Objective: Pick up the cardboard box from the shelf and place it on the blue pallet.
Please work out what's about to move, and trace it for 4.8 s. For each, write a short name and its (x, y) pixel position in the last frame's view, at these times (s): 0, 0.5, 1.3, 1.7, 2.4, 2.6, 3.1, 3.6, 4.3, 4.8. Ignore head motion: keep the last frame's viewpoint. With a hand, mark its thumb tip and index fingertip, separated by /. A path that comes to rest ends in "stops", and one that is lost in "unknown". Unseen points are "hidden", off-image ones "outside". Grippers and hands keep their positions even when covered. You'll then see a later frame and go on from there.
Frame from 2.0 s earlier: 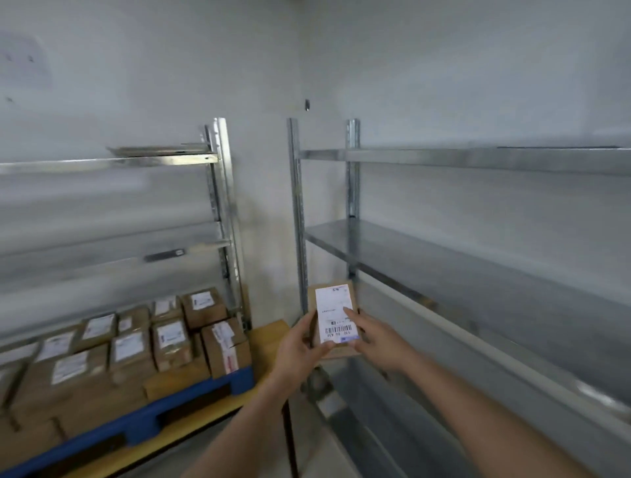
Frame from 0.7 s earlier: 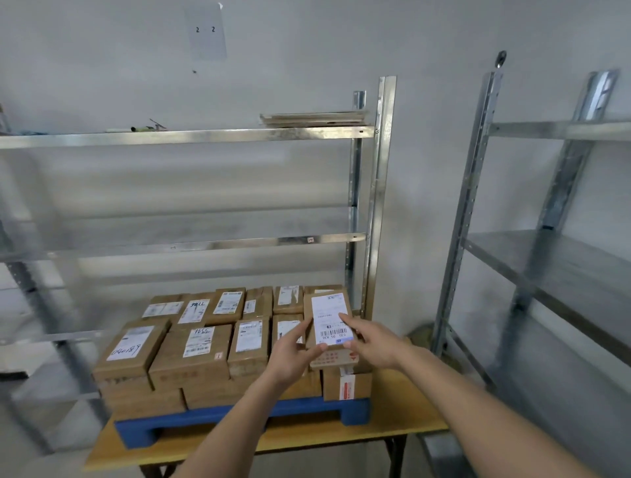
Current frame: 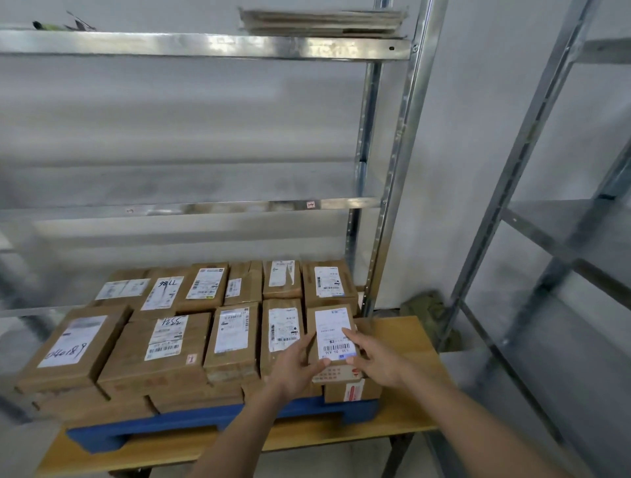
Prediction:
left hand: (328, 363)/(322, 333) (329, 361)/(319, 335) (322, 350)/(310, 328) (323, 351)/(311, 327) (402, 388)/(392, 344) outside/(510, 406) unknown
right hand: (352, 360)/(345, 326) (349, 364)/(340, 333) (341, 352)/(335, 321) (343, 353)/(337, 320) (455, 416)/(461, 364) outside/(628, 467) unknown

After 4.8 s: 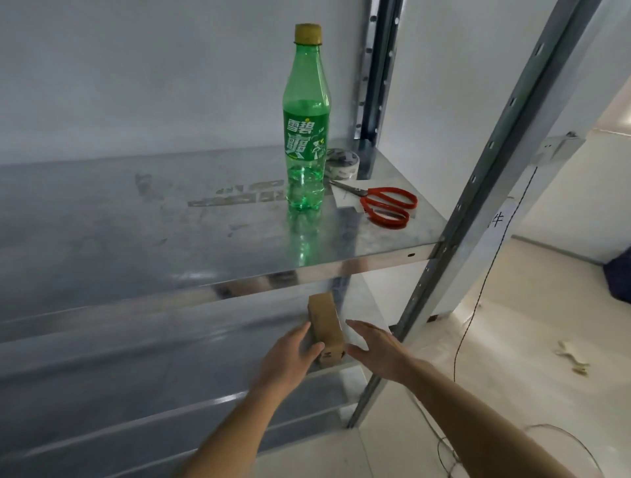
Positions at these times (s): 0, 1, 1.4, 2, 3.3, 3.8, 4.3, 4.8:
narrow plain brown cardboard box: (326, 327) (321, 324) (244, 333) outside hidden hidden hidden hidden
left hand: (322, 341)/(309, 319) (324, 337)/(307, 319) (250, 352)/(230, 332) outside unknown
right hand: (344, 344)/(347, 317) (332, 338)/(322, 310) (257, 358)/(242, 327) unknown

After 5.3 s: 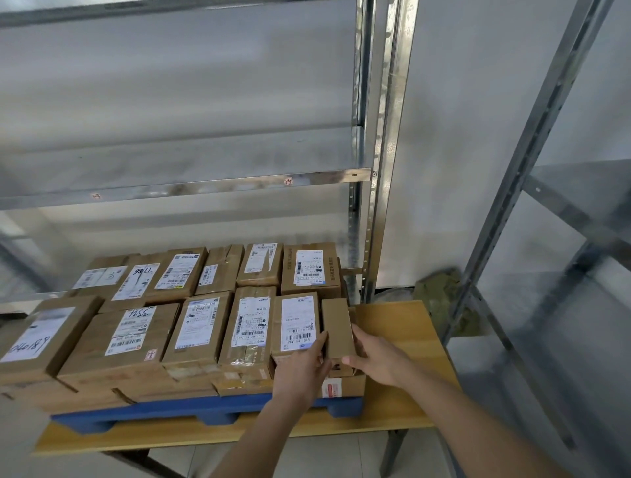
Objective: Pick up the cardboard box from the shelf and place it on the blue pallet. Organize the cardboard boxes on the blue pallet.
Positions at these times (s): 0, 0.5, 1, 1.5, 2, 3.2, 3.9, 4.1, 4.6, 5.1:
left hand: (333, 354)/(324, 323) (332, 349)/(323, 318) (324, 354)/(315, 322) (312, 393)/(303, 362) (333, 408)/(295, 381) (330, 404)/(295, 380) (261, 384)/(233, 354) (140, 406)/(102, 371) outside outside
right hand: (340, 360)/(342, 319) (340, 353)/(343, 312) (346, 356)/(360, 315) (351, 387)/(365, 347) (358, 394)/(365, 355) (352, 383)/(347, 349) (307, 339)/(313, 266) (214, 356)/(221, 272) outside outside

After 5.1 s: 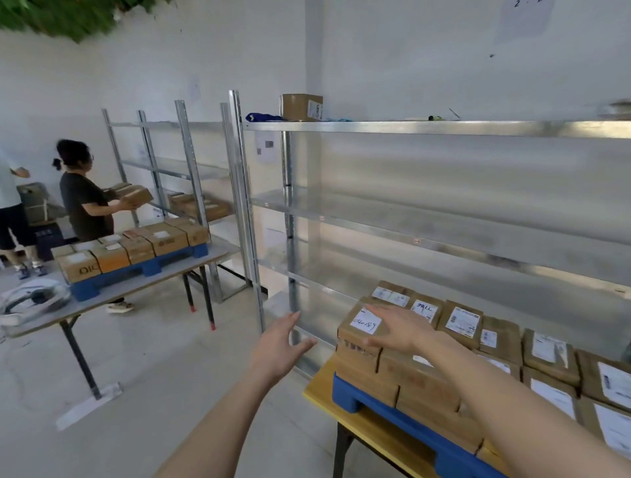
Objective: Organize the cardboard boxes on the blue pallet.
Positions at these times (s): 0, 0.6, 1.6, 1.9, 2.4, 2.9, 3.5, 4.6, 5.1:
left hand: (315, 335)/(299, 307) (321, 295)/(315, 283) (338, 321)/(352, 311) (337, 320)/(352, 310) (326, 330)/(343, 312) (324, 347)/(348, 330) (333, 360)/(354, 337) (325, 334)/(345, 312) (301, 276)/(319, 260)
right hand: (363, 340)/(365, 300) (360, 317)/(371, 293) (359, 337)/(377, 322) (358, 337)/(378, 323) (361, 348)/(394, 338) (337, 373)/(372, 385) (338, 374)/(367, 384) (334, 365)/(364, 368) (308, 299)/(338, 296)

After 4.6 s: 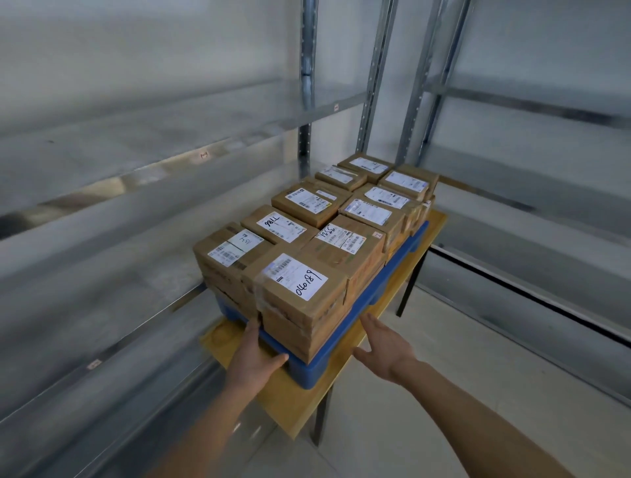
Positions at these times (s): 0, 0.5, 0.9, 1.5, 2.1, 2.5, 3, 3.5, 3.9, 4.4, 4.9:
left hand: (290, 353)/(257, 310) (235, 340)/(193, 289) (120, 351)/(90, 296) (149, 339)/(140, 299) (197, 304)/(190, 279) (209, 291)/(210, 273) (214, 289)/(216, 274) (218, 290)/(219, 276) (218, 291)/(218, 277) (211, 291)/(211, 266) (169, 239)/(172, 218)
right hand: (350, 346)/(361, 307) (342, 325)/(356, 266) (269, 347)/(297, 272) (258, 367)/(305, 326) (288, 368)/(324, 346) (291, 364)/(324, 343) (293, 355)/(316, 348) (299, 354)/(320, 350) (300, 364)/(320, 352) (301, 374)/(333, 349) (345, 350)/(383, 316)

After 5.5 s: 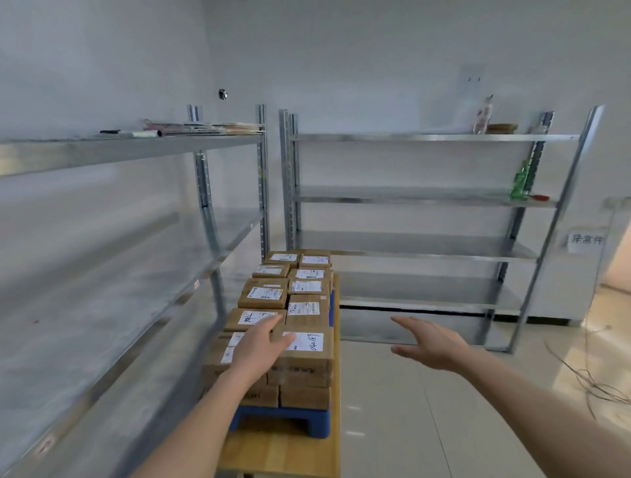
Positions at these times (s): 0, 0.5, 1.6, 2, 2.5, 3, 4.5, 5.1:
left hand: (298, 330)/(283, 309) (358, 313)/(335, 298) (342, 297)/(322, 288) (343, 310)/(322, 302) (331, 317)/(316, 302) (327, 314)/(317, 302) (353, 363)/(336, 380) (343, 387)/(328, 403)
right hand: (393, 344)/(394, 311) (439, 320)/(431, 293) (360, 285)/(344, 271) (353, 290)/(334, 280) (339, 300)/(320, 292) (334, 297)/(319, 292) (346, 345)/(336, 343) (330, 353)/(336, 353)

